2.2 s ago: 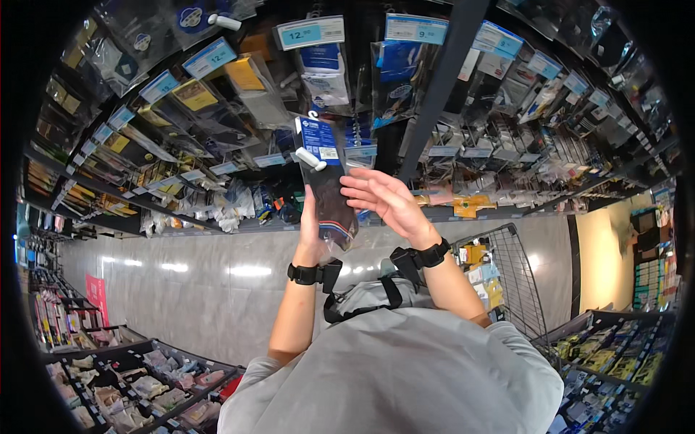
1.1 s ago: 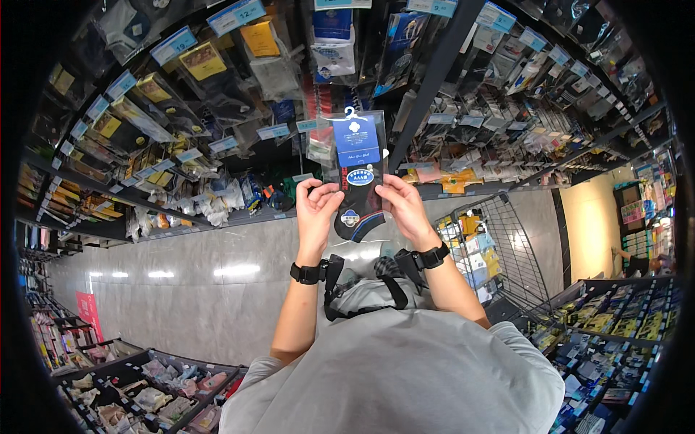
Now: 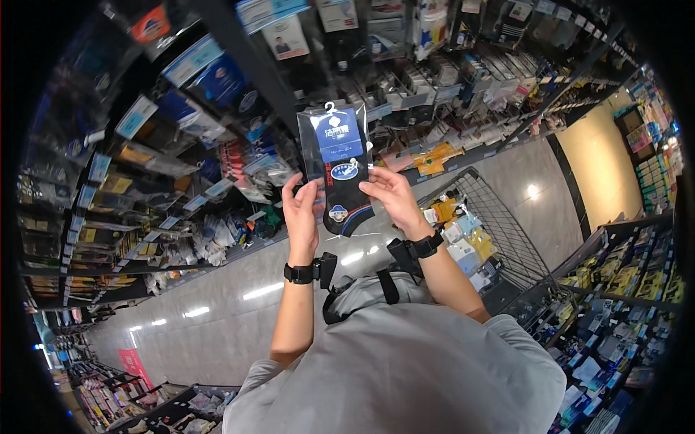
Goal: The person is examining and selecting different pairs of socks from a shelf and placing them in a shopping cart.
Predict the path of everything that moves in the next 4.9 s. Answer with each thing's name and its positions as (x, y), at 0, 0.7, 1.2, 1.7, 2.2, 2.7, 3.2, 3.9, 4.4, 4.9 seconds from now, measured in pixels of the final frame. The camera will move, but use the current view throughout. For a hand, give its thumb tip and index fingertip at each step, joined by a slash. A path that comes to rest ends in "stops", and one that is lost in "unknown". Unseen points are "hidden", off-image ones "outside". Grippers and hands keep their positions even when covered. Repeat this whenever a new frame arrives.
black ankle sock pack with blue label: (341, 170) (367, 159) (360, 164) (346, 184) (329, 202) (350, 211) (425, 196) (467, 199) (464, 207) (475, 205)
wire shopping cart with socks: (480, 237) (480, 237) (480, 237) (480, 237) (487, 256) (484, 251) (478, 255) (491, 244) (495, 237) (497, 235)
left hand: (314, 185)/(303, 176) (357, 176)/(343, 167) (353, 182)/(339, 173) (336, 202)/(322, 189) (323, 219)/(310, 206) (343, 226)/(332, 209) (415, 215)/(403, 196) (464, 215)/(452, 193) (460, 223)/(449, 203) (471, 223)/(459, 200)
right hand: (364, 187)/(360, 175) (393, 168)/(385, 159) (386, 178)/(378, 169) (372, 199)/(368, 185) (427, 270)/(435, 254) (460, 305)/(466, 301) (459, 304)/(458, 300) (479, 288)/(476, 287) (485, 280)/(483, 280) (483, 277)/(483, 276)

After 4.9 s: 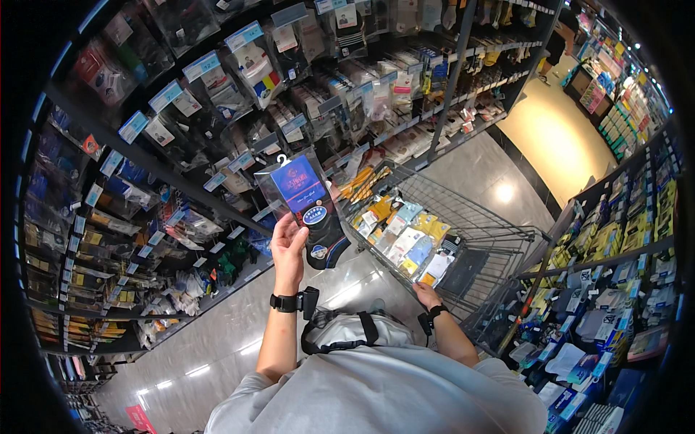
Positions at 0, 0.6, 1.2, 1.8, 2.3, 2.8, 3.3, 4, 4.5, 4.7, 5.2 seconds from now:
black ankle sock pack with blue label: (311, 213) (296, 227) (231, 259) (190, 318) (182, 337) (174, 333) (178, 316) (179, 293) (168, 291) (161, 286) (157, 286)
wire shopping cart with socks: (440, 241) (444, 239) (444, 236) (413, 256) (406, 263) (409, 258) (411, 255) (426, 229) (412, 241) (409, 252) (380, 280)
left hand: (305, 229)/(294, 213) (293, 243)/(280, 231) (228, 277)/(216, 262) (191, 331)/(182, 320) (185, 350)/(176, 341) (178, 347)/(168, 338) (181, 330)/(172, 323) (181, 306)/(172, 300) (170, 303)/(161, 296) (163, 299)/(156, 292) (157, 300)/(152, 290)
right hand: (413, 286)/(417, 285) (419, 279)/(419, 281) (425, 277)/(426, 282) (403, 310)/(408, 312) (392, 315)/(395, 318) (390, 305)/(397, 308) (396, 293)/(395, 303) (414, 255)/(421, 268) (394, 273)/(405, 281) (385, 294)/(395, 303) (349, 326)/(367, 337)

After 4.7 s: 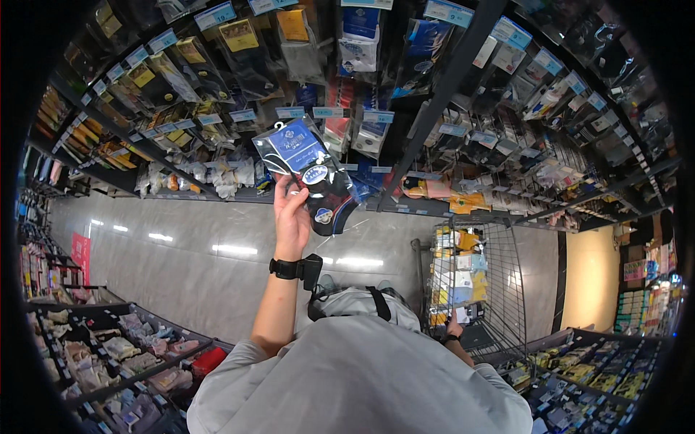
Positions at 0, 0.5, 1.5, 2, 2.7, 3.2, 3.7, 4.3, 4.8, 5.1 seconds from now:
black ankle sock pack with blue label: (312, 175) (299, 168) (401, 184) (515, 217) (540, 190) (557, 200) (573, 214) (584, 219) (591, 206) (587, 199)
wire shopping cart with socks: (476, 284) (444, 291) (480, 284) (504, 289) (521, 281) (539, 281) (555, 282) (560, 285) (554, 284) (550, 280)
left hand: (304, 193)/(290, 174) (286, 185)/(278, 165) (392, 198)/(384, 173) (508, 222)/(507, 202) (535, 190)/(533, 176) (554, 201)/(552, 187) (573, 218)/(567, 200) (582, 223)/(581, 209) (589, 208)/(588, 196) (586, 204)/(583, 190)
right hand: (452, 308)/(448, 318) (413, 318)/(411, 333) (457, 317)/(451, 329) (478, 315)/(475, 323) (498, 309)/(493, 319) (519, 300)/(513, 308) (537, 294)/(531, 303) (541, 296)/(535, 305) (538, 299)/(531, 307) (534, 299)/(527, 306)

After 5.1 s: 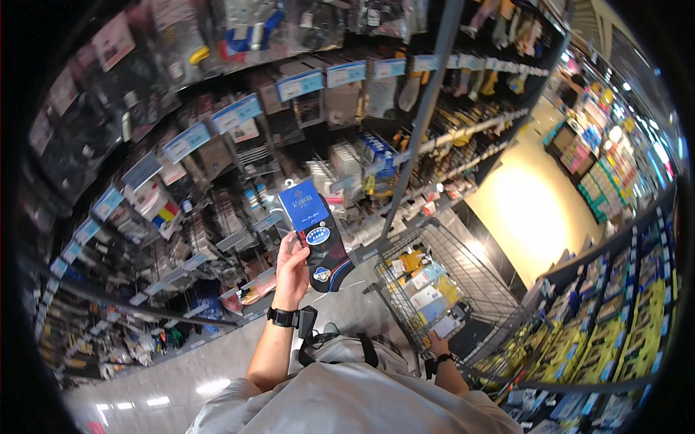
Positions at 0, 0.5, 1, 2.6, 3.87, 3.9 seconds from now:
black ankle sock pack with blue label: (316, 235) (273, 312) (225, 366) (138, 346) (110, 337) (110, 337)
wire shopping cart with socks: (445, 293) (447, 285) (433, 291) (375, 318) (316, 342) (314, 342)
left hand: (309, 250)/(301, 229) (271, 326)/(255, 308) (228, 381)/(213, 367) (139, 359)/(133, 348) (110, 348)/(106, 337) (110, 348)/(106, 337)
right hand: (429, 332)/(432, 338) (434, 322)/(432, 332) (420, 328)/(423, 338) (344, 355)/(359, 364) (291, 374)/(306, 382) (291, 376)/(308, 382)

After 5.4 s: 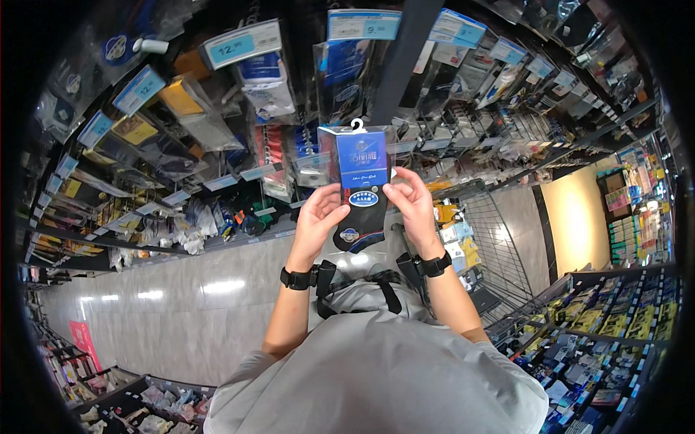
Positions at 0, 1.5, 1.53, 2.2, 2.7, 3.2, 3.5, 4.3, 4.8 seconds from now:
black ankle sock pack with blue label: (362, 188) (311, 123) (310, 132) (324, 115) (325, 104) (334, 98) (330, 108) (345, 79) (345, 79)
left hand: (348, 207)/(342, 185) (284, 129)/(279, 120) (282, 138)/(277, 128) (298, 117)/(292, 100) (295, 106)/(288, 96) (311, 96)/(306, 85) (306, 110)/(302, 104) (342, 160)/(335, 147) (433, 234)/(433, 226)
right hand: (388, 187)/(391, 170) (338, 118)/(338, 106) (335, 129)/(334, 118) (348, 116)/(337, 110) (354, 99)/(347, 87) (364, 88)/(351, 80) (360, 99)/(352, 90) (386, 224)/(381, 215) (453, 250)/(444, 246)

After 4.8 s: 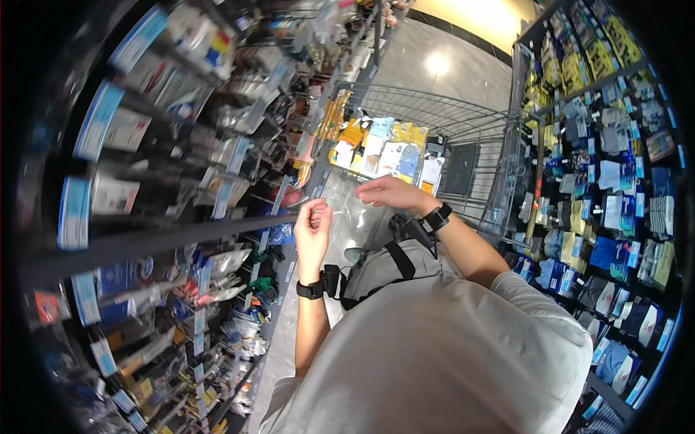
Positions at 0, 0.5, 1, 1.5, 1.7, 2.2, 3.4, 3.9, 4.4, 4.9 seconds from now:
wire shopping cart with socks: (421, 152) (421, 152) (423, 152) (430, 139) (431, 134) (429, 139) (446, 105) (443, 105) (436, 113) (441, 102)
left hand: (330, 210)/(324, 202) (393, 189)/(385, 177) (402, 196)/(391, 185) (418, 160)/(411, 149) (396, 162)/(387, 151) (381, 181)/(374, 169) (436, 147)/(423, 123) (441, 135)/(429, 114) (439, 139)/(427, 133) (428, 174)/(414, 167)
right hand: (364, 196)/(359, 195) (448, 150)/(446, 150) (435, 215)/(430, 202) (445, 196)/(447, 186) (444, 187)/(449, 177) (445, 174)/(450, 178) (444, 137)/(445, 136) (445, 146)/(445, 137) (439, 143)/(438, 148) (453, 135)/(458, 131)

